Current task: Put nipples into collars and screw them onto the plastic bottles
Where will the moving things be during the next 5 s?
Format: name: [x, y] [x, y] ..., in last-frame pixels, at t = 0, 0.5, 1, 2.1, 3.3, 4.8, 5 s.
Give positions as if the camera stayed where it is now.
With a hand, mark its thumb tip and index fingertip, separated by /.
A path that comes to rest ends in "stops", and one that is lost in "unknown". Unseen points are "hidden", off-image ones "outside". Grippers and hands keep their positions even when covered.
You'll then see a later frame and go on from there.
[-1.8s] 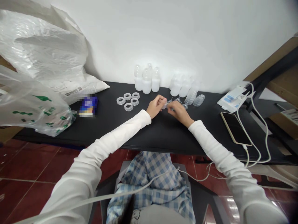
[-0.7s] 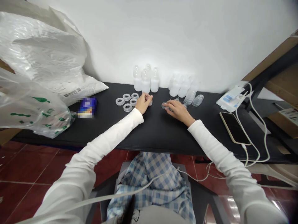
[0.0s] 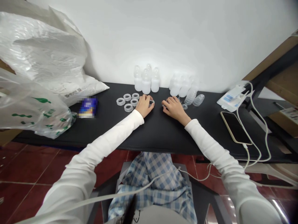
white plastic collar ring: [151, 103] hidden hidden [139, 100] stops
frosted plastic baby bottle: [146, 86] [146, 86] [146, 86] [162, 103] [157, 100] [174, 90] [174, 90]
white plastic collar ring: [146, 78] [146, 78] [146, 78] [175, 101] [169, 101] [198, 92] [184, 98]
clear silicone nipple: [146, 73] [146, 73] [146, 73] [180, 100] [174, 101] [201, 91] [187, 98]
clear dome bottle cap: [146, 72] [146, 72] [146, 72] [181, 100] [176, 101] [202, 91] [188, 99]
left hand: [152, 104]/[152, 101] [146, 103]/[147, 100] [143, 98]/[141, 92] [163, 107]/[165, 102] [152, 88]/[153, 96] [169, 94]/[169, 91] [166, 96]/[169, 95]
right hand: [164, 106]/[162, 105] [167, 105]/[168, 105] [166, 106]/[166, 105] [187, 92]/[180, 97] [170, 105]/[171, 94] [192, 92]/[203, 87] [178, 98]/[185, 91]

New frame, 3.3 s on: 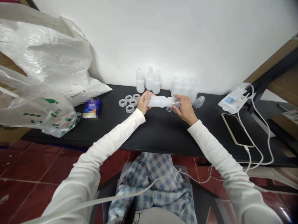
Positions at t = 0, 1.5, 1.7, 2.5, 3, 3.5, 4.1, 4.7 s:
frosted plastic baby bottle: [158, 101] [175, 92] stops
white plastic collar ring: [170, 102] [198, 94] [184, 99] [171, 104] [172, 105] [168, 104] stops
clear silicone nipple: [175, 102] [201, 93] [187, 100] [176, 104] [177, 105] [173, 104] stops
clear dome bottle cap: [176, 103] [202, 93] [188, 101] [178, 105] [178, 105] [175, 104] stops
left hand: [153, 90]/[154, 97] [170, 96]/[170, 93] [167, 97]/[170, 97] [172, 101]/[168, 106] [172, 108]/[168, 107] [169, 104]/[162, 106] stops
right hand: [171, 106]/[172, 96] [192, 93]/[203, 89] [179, 100]/[186, 93] [172, 102]/[177, 106] [173, 101]/[179, 108] [169, 104]/[174, 106] stops

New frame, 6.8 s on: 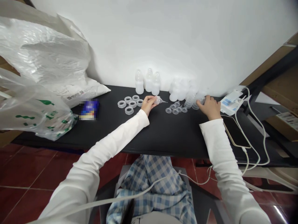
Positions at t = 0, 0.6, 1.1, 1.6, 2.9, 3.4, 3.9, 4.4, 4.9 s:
white plastic collar ring: [157, 100] [163, 104] [163, 109] [146, 111] [138, 109] stops
clear silicone nipple: [161, 101] [167, 105] [166, 110] [189, 104] hidden hidden hidden hidden hidden
frosted plastic baby bottle: [156, 88] [156, 88] [156, 88] [156, 88] [156, 88] [156, 91] [155, 98] [162, 104] [153, 107]
white plastic collar ring: [156, 80] [156, 80] [156, 80] [156, 80] hidden [159, 83] [167, 97] [172, 102] [165, 102]
clear silicone nipple: [157, 75] [157, 75] [157, 75] [157, 75] hidden hidden hidden hidden [170, 100]
clear dome bottle cap: [157, 75] [157, 75] [157, 75] [157, 75] hidden [161, 79] [175, 95] [174, 98] [172, 100]
left hand: [157, 96]/[152, 98] [165, 101]/[163, 99] [165, 101]/[163, 107] [151, 114]/[146, 111] unknown
right hand: [197, 101]/[204, 100] [167, 108]/[166, 102] [167, 110]/[165, 111] [193, 106]/[190, 101] [153, 82]/[156, 71] [154, 82]/[157, 74] [168, 90]/[171, 94] [175, 91]/[178, 101] [172, 99]/[170, 97]

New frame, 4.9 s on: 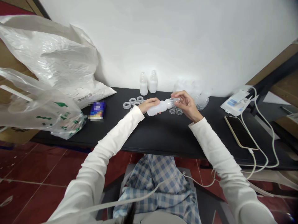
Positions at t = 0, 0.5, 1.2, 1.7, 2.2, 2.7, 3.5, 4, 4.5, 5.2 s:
frosted plastic baby bottle: [157, 108] [162, 109] [153, 105] [168, 89] [173, 89] [171, 90] [189, 89] [180, 88] [165, 81] [171, 90]
white plastic collar ring: [169, 103] [174, 105] [166, 104] [175, 85] hidden hidden [202, 89] [194, 92] [200, 95] [201, 97]
clear silicone nipple: [174, 101] [173, 102] [172, 103] hidden hidden hidden hidden hidden [203, 94] [204, 96]
clear dome bottle cap: [176, 101] [179, 103] [191, 101] [207, 95] [209, 94] [206, 93] stops
left hand: [163, 102]/[161, 105] [167, 104]/[165, 103] [159, 94]/[163, 106] [171, 93]/[166, 86] [175, 93]/[173, 87] [174, 93]/[172, 90] [187, 94]/[190, 84] [182, 77]/[179, 85] [166, 78]/[165, 81] [171, 93]/[170, 89]
right hand: [175, 100]/[174, 98] [173, 101]/[172, 101] [187, 102]/[184, 105] [197, 94]/[203, 89] [203, 93]/[209, 86] [212, 90]/[221, 86] [210, 91]/[203, 86] [188, 97]/[189, 92] [195, 95]/[199, 88] [196, 95]/[200, 89]

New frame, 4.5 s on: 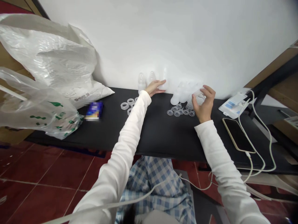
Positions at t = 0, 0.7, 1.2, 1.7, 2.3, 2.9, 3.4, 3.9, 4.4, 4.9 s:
frosted plastic baby bottle: [163, 82] [170, 91] [170, 91] [171, 91] [171, 91] [171, 91] [171, 91] hidden hidden hidden
white plastic collar ring: [198, 97] [199, 99] [196, 100] [170, 102] [164, 107] [150, 101] [152, 110] [146, 105] [140, 100] [134, 96]
clear silicone nipple: [201, 96] [202, 98] [198, 100] hidden hidden [186, 102] [185, 114] [186, 117] hidden hidden
frosted plastic baby bottle: [151, 87] [151, 87] [151, 87] [151, 87] [151, 87] [151, 87] [151, 87] [151, 87] [151, 88] [158, 97]
white plastic collar ring: [152, 80] [152, 80] [152, 80] [152, 80] [152, 80] [152, 80] [152, 80] [152, 80] [151, 80] [168, 97]
clear dome bottle cap: [152, 75] [152, 75] [152, 75] [152, 75] [152, 75] [152, 75] [152, 75] [152, 75] [159, 84] [166, 94]
left hand: [165, 79]/[164, 82] [170, 94]/[169, 90] [167, 94]/[168, 92] [169, 105]/[167, 100] [164, 97]/[164, 107] [154, 94]/[153, 103] [153, 113]/[154, 108] [148, 106]/[148, 99] [143, 104]/[141, 99] [162, 104]/[155, 93]
right hand: [193, 96]/[198, 89] [194, 97]/[199, 91] [189, 98]/[197, 93] [175, 96]/[175, 104] [167, 103]/[170, 110] [182, 101]/[185, 103] [184, 117]/[183, 114] [172, 103]/[171, 101] [151, 81]/[151, 73] [172, 90]/[173, 95]

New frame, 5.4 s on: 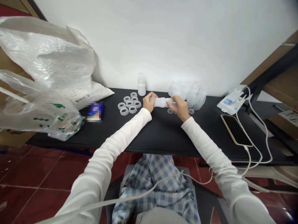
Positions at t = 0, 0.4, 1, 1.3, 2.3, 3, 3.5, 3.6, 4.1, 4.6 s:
frosted plastic baby bottle: [160, 103] [158, 102] [162, 103] [159, 105] [160, 97] [161, 97] [167, 100] [167, 101] [167, 104] [160, 102]
white plastic collar ring: [168, 103] [167, 103] [171, 103] [169, 101] [165, 90] [166, 90] [179, 99] [179, 98] [178, 102] [171, 100]
clear dome bottle cap: [173, 103] [173, 103] [173, 102] [174, 101] [212, 92] [204, 93] stops
left hand: [155, 93]/[157, 98] [151, 93]/[154, 99] [157, 94]/[159, 98] [158, 98]/[160, 106] [162, 97]/[160, 97] [162, 98]/[160, 98] [164, 104]/[163, 99] [164, 106]/[163, 101] [168, 111]/[167, 99] [157, 90]/[160, 104]
right hand: [168, 100]/[170, 101] [170, 106]/[165, 99] [172, 99]/[169, 100] [166, 107]/[166, 100] [207, 87]/[215, 84] [207, 90]/[203, 88] [182, 94]/[181, 101] [183, 93]/[181, 99] [181, 94]/[181, 102] [171, 104]/[168, 98]

